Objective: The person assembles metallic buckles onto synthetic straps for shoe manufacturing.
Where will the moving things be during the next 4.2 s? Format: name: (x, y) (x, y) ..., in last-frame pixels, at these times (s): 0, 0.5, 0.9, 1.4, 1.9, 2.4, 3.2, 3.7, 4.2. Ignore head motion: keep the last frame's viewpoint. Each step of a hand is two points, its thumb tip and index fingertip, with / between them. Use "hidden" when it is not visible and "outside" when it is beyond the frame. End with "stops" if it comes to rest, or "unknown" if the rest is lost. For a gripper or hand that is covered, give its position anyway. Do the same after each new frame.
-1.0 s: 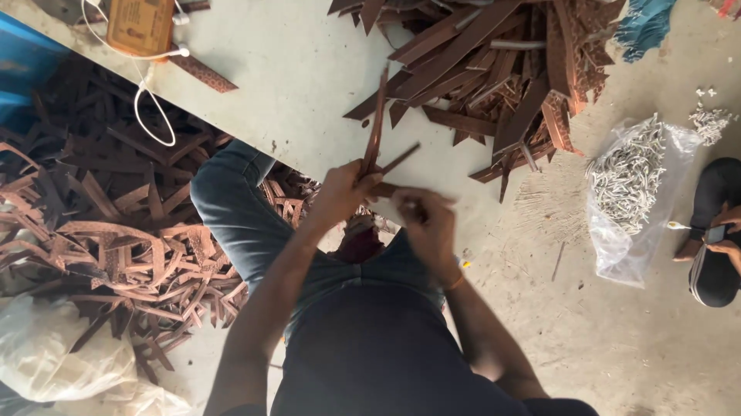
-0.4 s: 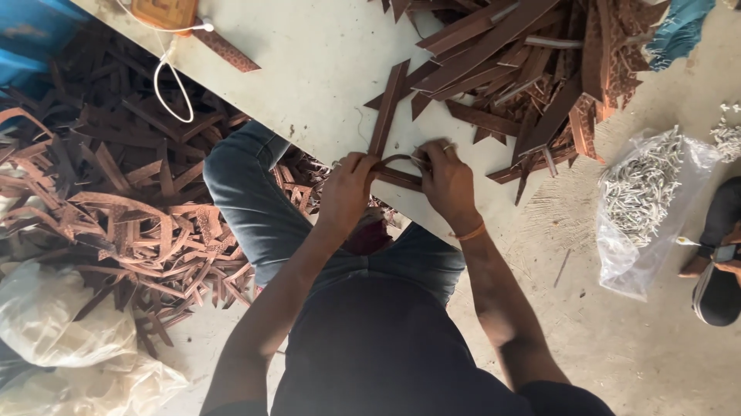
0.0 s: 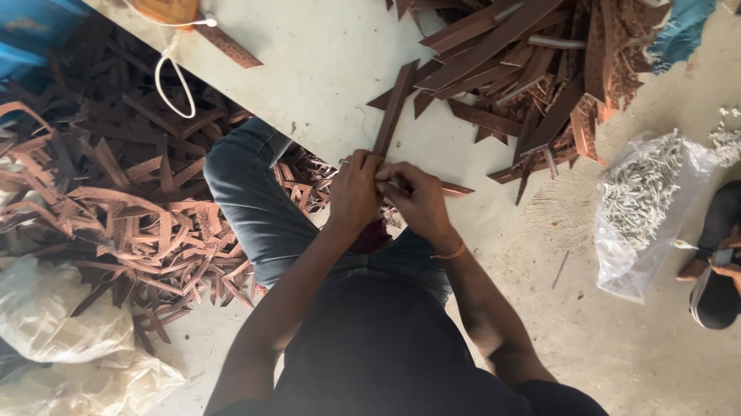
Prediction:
small metal snips: (413, 166) (405, 174) (400, 170) (394, 168) (399, 170) (397, 169) (404, 177) (409, 172) (404, 177)
left hand: (379, 179)/(380, 160) (378, 169)/(378, 167) stops
right hand: (382, 188)/(384, 177) (396, 182)/(405, 163) (399, 176)/(402, 163) (395, 173)/(398, 167) (393, 173)/(399, 163) (394, 172)/(400, 164) (394, 175)/(406, 158) (395, 175)/(407, 171) (401, 181)/(405, 163)

